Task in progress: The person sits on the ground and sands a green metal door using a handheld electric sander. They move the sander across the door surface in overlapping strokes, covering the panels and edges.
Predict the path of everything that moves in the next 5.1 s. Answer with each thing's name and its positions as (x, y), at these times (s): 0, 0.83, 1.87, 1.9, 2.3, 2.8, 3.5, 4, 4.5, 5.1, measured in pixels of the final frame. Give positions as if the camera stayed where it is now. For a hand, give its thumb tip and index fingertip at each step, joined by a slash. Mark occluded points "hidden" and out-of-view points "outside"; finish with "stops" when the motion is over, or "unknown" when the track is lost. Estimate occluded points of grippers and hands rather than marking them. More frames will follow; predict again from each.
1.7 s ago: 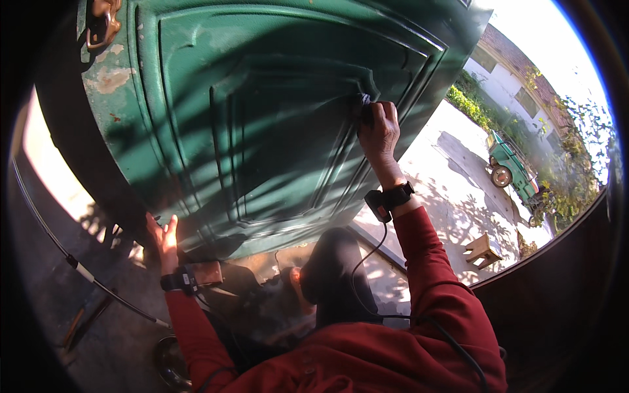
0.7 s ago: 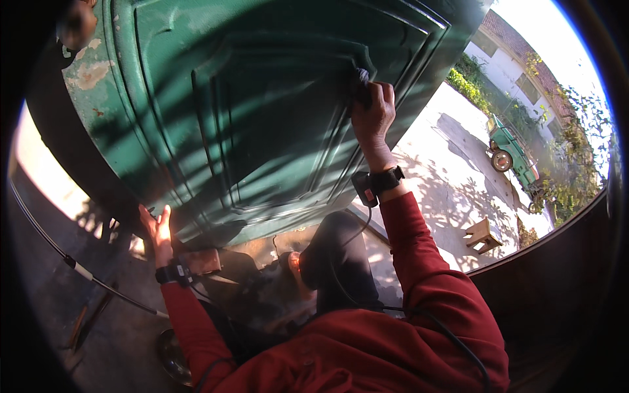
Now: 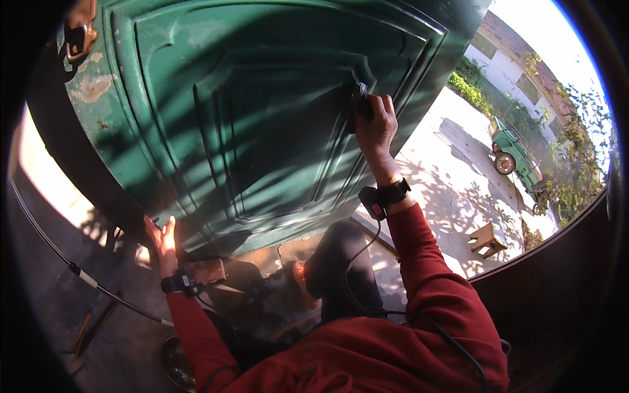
dark purple patterned cloth: (360, 101) (382, 65) (367, 31) (350, 29) (266, 25) (252, 67) (205, 109) (195, 118) (178, 92) (152, 51)
right hand: (355, 98)/(365, 97) (375, 63)/(384, 67) (356, 39)/(369, 40) (341, 34)/(354, 33) (278, 39)/(271, 20) (274, 75)/(251, 57) (221, 116)/(204, 105) (213, 122)/(195, 110) (200, 98)/(182, 84) (170, 59)/(156, 45)

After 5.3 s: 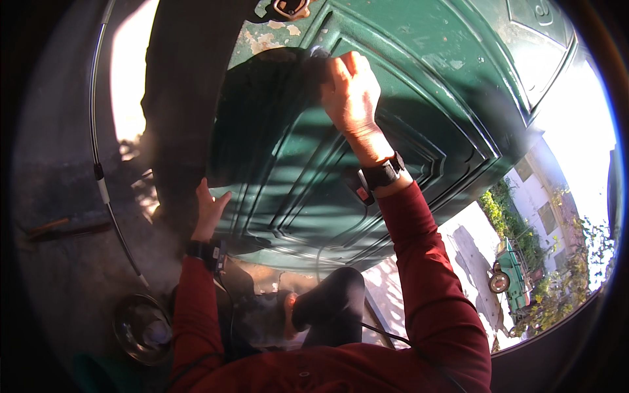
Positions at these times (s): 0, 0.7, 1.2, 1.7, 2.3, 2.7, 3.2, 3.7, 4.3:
dark purple patterned cloth: (318, 64) (315, 66) (420, 94) (324, 19) (445, 98) (341, 26) (485, 153) (447, 100) (491, 154)
right hand: (324, 85)/(329, 71) (323, 78)/(323, 68) (426, 104)/(427, 91) (359, 25)/(358, 19) (445, 105)/(449, 96) (355, 38)/(350, 27) (484, 156)/(490, 147) (452, 116)/(457, 107) (491, 159)/(496, 156)

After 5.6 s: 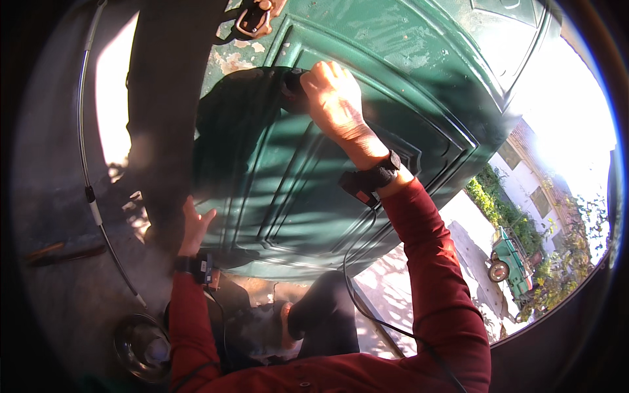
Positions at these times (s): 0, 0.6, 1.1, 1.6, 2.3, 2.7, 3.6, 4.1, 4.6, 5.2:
dark purple patterned cloth: (296, 83) (271, 199) (275, 133) (286, 49) (317, 73) (308, 55) (268, 105) (266, 136) (272, 166) (283, 175)
left hand: (211, 210)/(190, 195) (271, 227)/(246, 183) (275, 244)/(276, 208) (291, 63)/(291, 37) (307, 72)/(322, 61) (309, 61)/(317, 47) (262, 112)/(272, 99) (265, 141)/(269, 130) (269, 170)/(277, 160) (280, 178)/(289, 167)
right hand: (309, 93)/(308, 87) (274, 200)/(263, 186) (265, 235)/(253, 226) (278, 246)/(260, 239) (273, 255)/(256, 246) (272, 256)/(254, 247) (267, 261)/(252, 253) (267, 261)/(254, 252) (265, 263)/(252, 254) (266, 240)/(266, 224)

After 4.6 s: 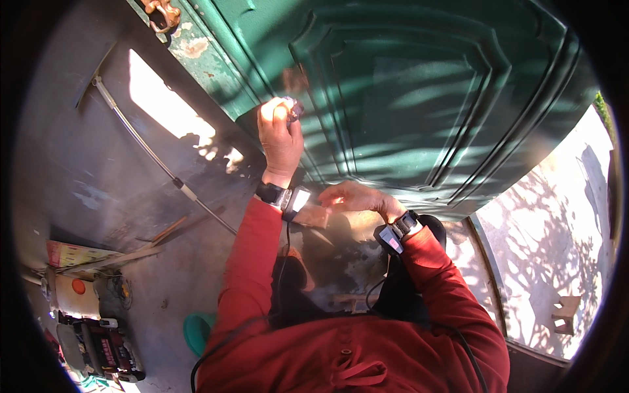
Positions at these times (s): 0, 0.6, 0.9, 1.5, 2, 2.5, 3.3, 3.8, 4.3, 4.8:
dark purple patterned cloth: (293, 110) (307, 117) (306, 116) (296, 130) (260, 114) (272, 123) (249, 107) (262, 125) (238, 86) (215, 62)
left hand: (294, 116)/(292, 103) (308, 120)/(307, 107) (308, 121)/(307, 109) (299, 132)/(293, 122) (265, 115)/(257, 109) (279, 122)/(268, 116) (258, 105)/(248, 100) (266, 122)/(258, 117) (243, 83)/(233, 80) (218, 58)/(205, 54)
right hand: (328, 212)/(321, 201) (340, 182)/(342, 164) (338, 184)/(340, 169) (340, 188)/(340, 173) (342, 186)/(344, 171) (343, 188)/(344, 175) (344, 190)/(344, 177) (340, 191)/(342, 179) stops

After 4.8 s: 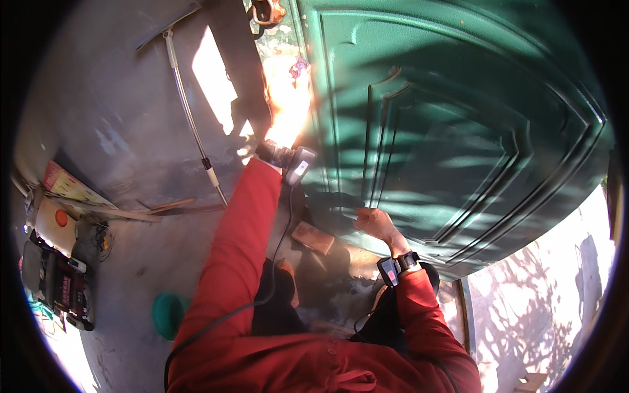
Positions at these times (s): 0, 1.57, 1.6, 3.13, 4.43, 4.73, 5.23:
dark purple patterned cloth: (298, 70) (260, 50) (260, 49) (284, 90) (289, 109) (283, 55) (291, 29)
left hand: (301, 68)/(292, 59) (267, 63)/(259, 55) (267, 59)/(259, 50) (291, 89)/(285, 80) (299, 112)/(293, 104) (287, 57)/(279, 47) (294, 31)/(288, 20)
right hand: (355, 225)/(357, 213) (352, 228)/(355, 221) (352, 228)/(354, 221) (349, 233)/(353, 228) (358, 232)/(358, 223) stops

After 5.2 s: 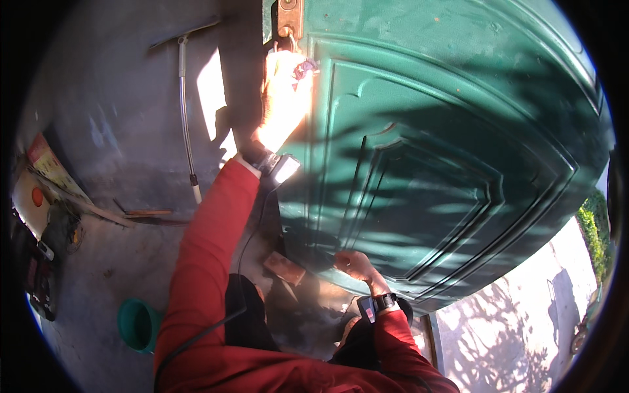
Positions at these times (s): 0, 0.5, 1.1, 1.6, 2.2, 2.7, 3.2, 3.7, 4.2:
dark purple patterned cloth: (304, 71) (314, 36) (323, 42) (333, 151) (339, 100) (362, 164) (380, 160) (385, 151) (365, 161)
left hand: (306, 73)/(303, 62) (312, 43)/(310, 33) (323, 46)/(320, 37) (334, 149)/(335, 141) (337, 107)/(339, 96) (361, 165)/(364, 156) (374, 161)/(382, 153) (387, 151)/(388, 143) (367, 161)/(366, 157)
right hand: (334, 267)/(335, 257) (334, 267)/(334, 256) (336, 266)/(337, 255) (333, 268)/(336, 259) (334, 267)/(337, 264) (333, 268)/(338, 264) (331, 267)/(335, 263) (334, 268)/(337, 266) (337, 270)/(342, 268)

